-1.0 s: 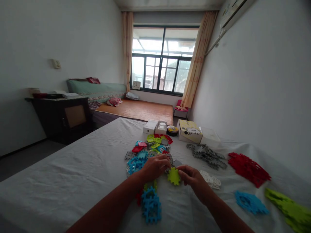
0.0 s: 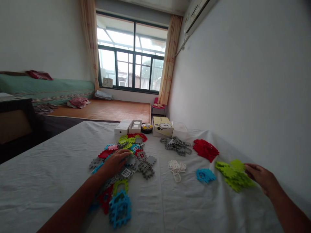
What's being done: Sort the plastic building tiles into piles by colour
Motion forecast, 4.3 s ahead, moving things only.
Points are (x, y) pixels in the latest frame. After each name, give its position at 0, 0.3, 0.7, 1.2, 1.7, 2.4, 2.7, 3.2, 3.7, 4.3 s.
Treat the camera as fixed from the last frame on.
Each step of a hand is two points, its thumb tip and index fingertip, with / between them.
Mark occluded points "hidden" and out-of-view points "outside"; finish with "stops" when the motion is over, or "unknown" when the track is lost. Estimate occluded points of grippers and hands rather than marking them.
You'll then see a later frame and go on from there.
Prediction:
small grey tile: hidden hidden (133, 162) (142, 162) (174, 157) (171, 147) hidden hidden hidden hidden
grey square lattice tile: (144, 167) (144, 167) (144, 167) (144, 167) (144, 167) (144, 167) (142, 169) (158, 153) hidden hidden
grey solid tile: hidden hidden hidden hidden hidden hidden hidden hidden (133, 154) (148, 160)
left hand: (127, 160)/(133, 154) (127, 156)/(131, 155) (132, 160)/(136, 162) (137, 163)/(141, 156) (134, 158)/(137, 157) (123, 153)/(128, 151) (133, 170)/(136, 161) (132, 159)/(133, 160) (130, 155)/(132, 154) (137, 163)/(141, 160)
right hand: (245, 166)/(246, 166) (247, 166)/(247, 167) (173, 160)/(171, 160) (145, 162)/(144, 160) (178, 154)/(177, 154) (172, 145)/(171, 144) (143, 172)/(141, 166) (160, 149)/(159, 151) unknown

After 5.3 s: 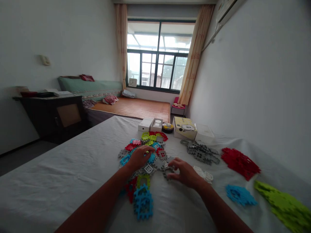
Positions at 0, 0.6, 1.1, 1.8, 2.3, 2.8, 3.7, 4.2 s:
grey square frame tile: (169, 173) (181, 156) (205, 153) hidden hidden hidden hidden hidden
grey tile: hidden hidden hidden hidden (162, 161) (166, 160) (197, 152) hidden
left hand: (152, 153)/(156, 152) (160, 170)/(162, 164) (158, 164)/(160, 163) (157, 161)/(158, 160) (161, 163)/(160, 163) (160, 162)/(162, 159) (142, 152)/(144, 149) (138, 150)/(144, 148)
right hand: (170, 173)/(168, 167) (184, 153)/(183, 155) (208, 146)/(209, 148) (176, 159)/(173, 155) (167, 164)/(163, 162) (172, 158)/(171, 158) (203, 153)/(200, 148) (184, 159)/(178, 156)

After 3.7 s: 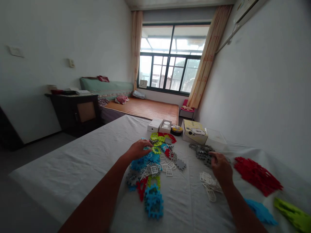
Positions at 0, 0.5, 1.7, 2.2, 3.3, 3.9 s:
blue cut-out tile: hidden hidden hidden (164, 167) (217, 169) (242, 195)
left hand: (152, 151)/(153, 148) (148, 148)/(153, 147) (154, 143)/(154, 145) (164, 162)/(163, 161) (170, 160)/(168, 160) (163, 150)/(162, 151)
right hand: (214, 159)/(210, 153) (193, 162)/(187, 159) (189, 164)/(183, 161) (176, 169)/(172, 164) (216, 177)/(214, 169) (178, 197)/(174, 183)

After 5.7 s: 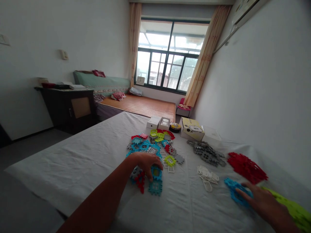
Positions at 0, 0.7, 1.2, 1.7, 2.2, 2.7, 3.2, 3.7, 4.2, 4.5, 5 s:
blue open tile: (156, 171) (166, 162) (226, 170) hidden hidden hidden hidden hidden hidden hidden hidden
blue patterned tile: hidden hidden hidden hidden hidden (163, 157) (218, 159) (236, 180) hidden hidden hidden
left hand: (151, 185)/(164, 173) (171, 168)/(175, 161) (163, 148)/(164, 147) unknown
right hand: (238, 187)/(241, 185) (169, 171)/(166, 157) (225, 167)/(220, 160) (192, 180)/(186, 174) (162, 166)/(157, 158) (167, 168)/(168, 152) (217, 166)/(217, 158) (218, 178)/(208, 169) (192, 166)/(183, 160) (179, 166)/(173, 160) (175, 160)/(173, 154)

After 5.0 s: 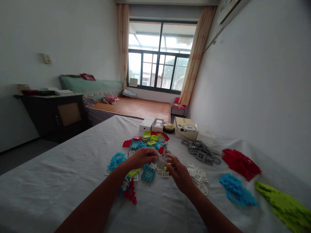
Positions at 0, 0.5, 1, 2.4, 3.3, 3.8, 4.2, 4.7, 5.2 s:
light grey solid tile: (162, 162) (174, 161) hidden hidden hidden hidden hidden hidden hidden
lime green ring tile: (164, 165) (164, 165) (164, 165) (164, 165) (235, 162) hidden hidden hidden hidden
blue solid tile: hidden hidden hidden hidden hidden (149, 156) (147, 155) (165, 164) (229, 180)
left hand: (157, 158)/(157, 160) (157, 159)/(159, 156) (156, 159)/(159, 158) (156, 160)/(158, 161) (153, 159)/(156, 159) (146, 159)/(149, 152) (143, 160)/(149, 153) (159, 161)/(161, 157) (157, 158)/(159, 156)
right hand: (168, 165)/(165, 158) (179, 159)/(177, 158) (177, 159)/(175, 158) (180, 159)/(178, 156) (235, 169)/(236, 166) unknown

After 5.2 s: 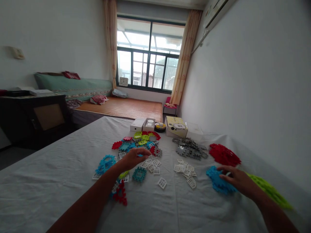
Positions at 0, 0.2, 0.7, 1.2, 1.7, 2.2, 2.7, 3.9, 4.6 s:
white window tile: (162, 183) (162, 183) (162, 183) (162, 183) (162, 183) (162, 183) (162, 183) hidden (158, 178)
white window tile: (156, 170) (156, 170) (156, 171) (177, 168) hidden hidden hidden hidden hidden
left hand: (148, 157)/(150, 156) (145, 158)/(149, 156) (145, 167)/(148, 163) (144, 164)/(145, 164) stops
right hand: (220, 174)/(217, 170) (205, 165)/(203, 161) (155, 175)/(154, 170) (174, 159)/(174, 161) (156, 171)/(155, 168) (173, 159)/(171, 156) (161, 167)/(158, 167) (160, 173)/(156, 165) (158, 177)/(156, 175)

